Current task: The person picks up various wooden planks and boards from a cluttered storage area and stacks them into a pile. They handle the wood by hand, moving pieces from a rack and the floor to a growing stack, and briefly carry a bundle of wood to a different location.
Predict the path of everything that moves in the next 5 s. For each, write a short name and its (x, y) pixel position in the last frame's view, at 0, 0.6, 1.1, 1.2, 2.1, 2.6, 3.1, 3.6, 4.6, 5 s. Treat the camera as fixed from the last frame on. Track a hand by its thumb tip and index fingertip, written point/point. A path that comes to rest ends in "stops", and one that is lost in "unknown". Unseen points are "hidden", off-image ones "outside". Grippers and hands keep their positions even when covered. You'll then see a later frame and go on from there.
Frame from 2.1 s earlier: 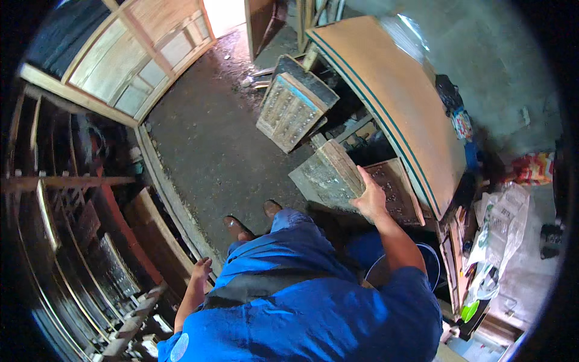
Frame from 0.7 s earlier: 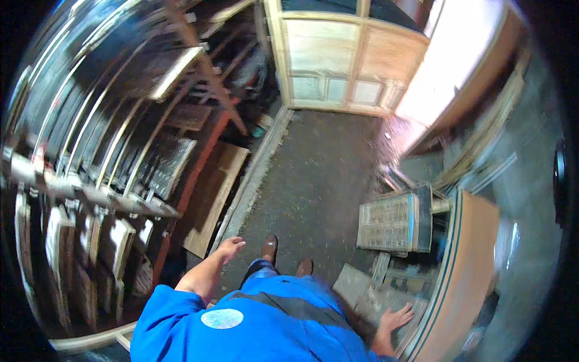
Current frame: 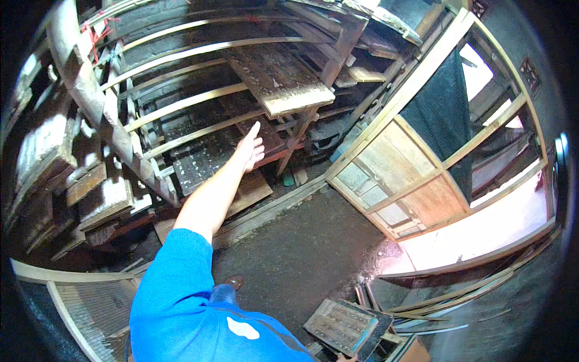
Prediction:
wide tan board with white spots: (274, 77) (276, 80) (260, 101) (258, 103) (251, 137) (251, 144) (269, 170) (300, 216) (381, 279) (383, 274)
left hand: (257, 124)/(255, 136) (269, 101)/(263, 101) (249, 135)/(247, 131) (247, 138)/(245, 133) (263, 224)/(263, 213) (224, 152)/(223, 138) (254, 215)/(254, 193) (260, 250)/(268, 251) (344, 325)/(368, 314) (354, 305)/(371, 290)
right hand: (341, 352)/(357, 356) (333, 342)/(347, 341) (329, 325)/(338, 324) (329, 305)/(337, 301) (291, 203)/(282, 198) (292, 207)/(283, 200) (333, 254)/(323, 244) (362, 278)/(364, 266) (394, 310)/(403, 302) (401, 306)/(410, 297)

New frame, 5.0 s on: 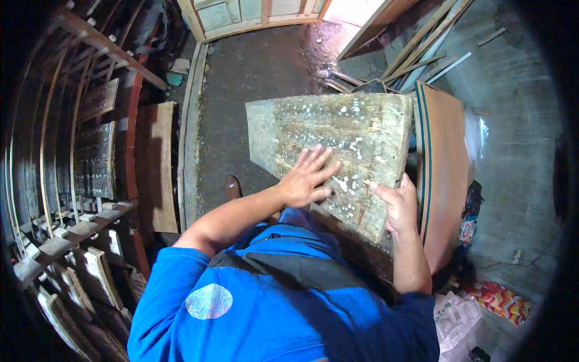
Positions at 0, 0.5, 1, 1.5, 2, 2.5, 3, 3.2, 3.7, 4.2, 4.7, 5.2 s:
wide tan board with white spots: (335, 148) (328, 165) (343, 187) (359, 189) (366, 192) (296, 186) stops
wide dark grey board with white spots: (97, 161) (97, 161) (97, 161) (97, 161) (97, 161) (97, 161) (97, 161) (97, 161) (76, 153) (92, 155) (114, 154) (121, 148)
left hand: (326, 191)/(335, 166) (206, 183)/(198, 178) (196, 185)/(196, 187) (206, 179)/(204, 179) (209, 188)/(205, 190) (194, 204)/(193, 204) (121, 198)/(130, 202) (102, 191)/(113, 196) (101, 185)/(114, 187) (130, 194)/(141, 195) (160, 197)/(171, 192) (142, 185)/(138, 180)
right hand: (375, 184)/(381, 165) (346, 184)/(358, 177) (357, 202)/(364, 197) (372, 206)/(381, 199) (388, 211)/(400, 203) (380, 186)/(402, 179) (350, 140)/(364, 120) (337, 138)/(346, 116) (311, 149)/(318, 127) (231, 152)/(243, 141) (183, 160)/(182, 158) (193, 142)/(189, 141)

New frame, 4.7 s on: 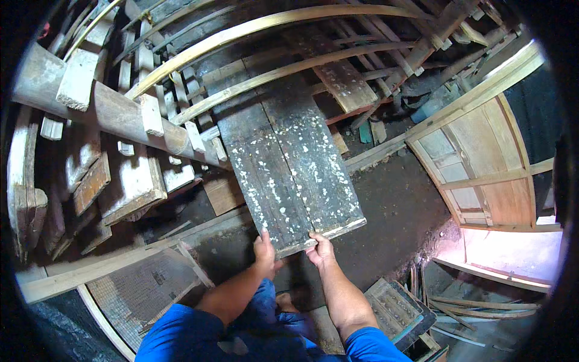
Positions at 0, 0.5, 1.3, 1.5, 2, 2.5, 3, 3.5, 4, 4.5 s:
wide dark grey board with white spots: (285, 158) (297, 169) (302, 202) (292, 245) (292, 287) (289, 292) (309, 298) stops
left hand: (263, 227)/(271, 230) (266, 204)/(267, 192) (255, 217)/(259, 211) (238, 210)/(241, 201) (224, 205)/(226, 196) (238, 218)/(240, 210) (224, 215)/(225, 208) (237, 83)/(254, 85) unknown
right hand: (310, 233)/(309, 227) (334, 241)/(331, 231) (304, 284)/(312, 277) (280, 301)/(293, 297) (282, 323)/(289, 322) (281, 328)/(289, 331) (292, 336)/(305, 344) (340, 308)/(357, 313) (365, 172)/(387, 157) (340, 82)/(352, 68)

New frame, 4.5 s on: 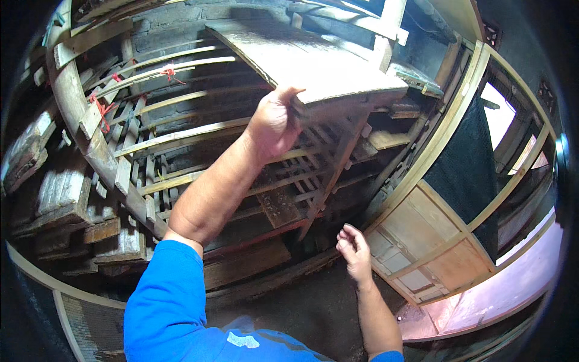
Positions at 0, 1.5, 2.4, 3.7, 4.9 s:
wide cracked board with blue edge: (312, 65) (336, 228) (327, 353) hidden hidden
thick whitish plank with ragged end: hidden hidden hidden (100, 11) (116, 31)
left hand: (297, 85)/(310, 77) (268, 253)/(273, 243) (219, 271)/(217, 268) (122, 21)/(121, 27) (84, 58)/(92, 47)
right hand: (340, 242)/(345, 227) (398, 312)/(407, 294) outside (324, 270)/(335, 262) outside

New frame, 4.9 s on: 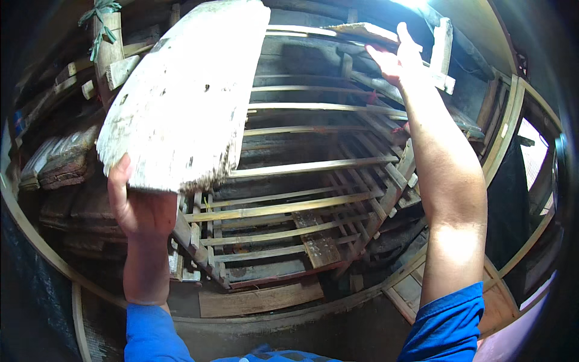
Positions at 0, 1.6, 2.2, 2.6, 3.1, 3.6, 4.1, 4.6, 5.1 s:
thick whitish plank with ragged end: (185, 100) (323, 333) (333, 337) (333, 347) outside outside outside outside outside
thin brown speckled plank: (371, 33) (372, 360) (357, 359) outside outside outside outside outside outside
left hand: (117, 163)/(135, 128) outside (336, 358)/(337, 360) (320, 358)/(319, 355) (289, 290)/(285, 293) (302, 267)/(301, 268) (307, 259)/(307, 260) (308, 265)/(308, 265) (288, 252)/(285, 253)
right hand: (394, 26)/(390, 36) outside outside outside outside outside outside outside outside

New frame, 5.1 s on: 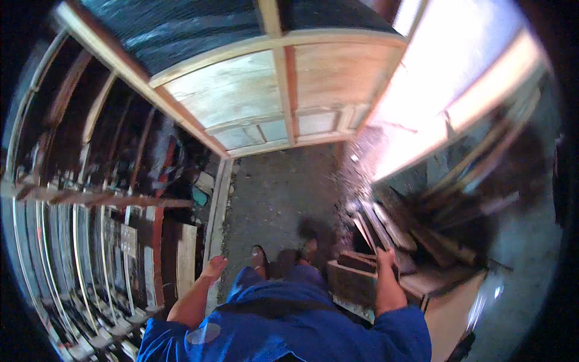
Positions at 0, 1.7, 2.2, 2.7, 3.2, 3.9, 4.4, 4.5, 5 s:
short brown speckled plank: (122, 239) (122, 258) (166, 251) (201, 261) (298, 282) (304, 248) hidden hidden hidden
left hand: (225, 261)/(222, 260) (123, 287)/(123, 281) (155, 291)/(157, 284) (135, 284)/(145, 285) (122, 269)/(125, 271) (123, 268)/(126, 265) (104, 254)/(110, 252) (93, 245)/(99, 243) (22, 196)/(26, 190)
right hand: (377, 248)/(386, 247) (211, 248)/(215, 239) (181, 274)/(190, 276) (190, 277)/(195, 272) (305, 300)/(307, 296) (287, 307)/(288, 307) (274, 265)/(276, 266) (254, 249)/(257, 249) (79, 173)/(86, 168)

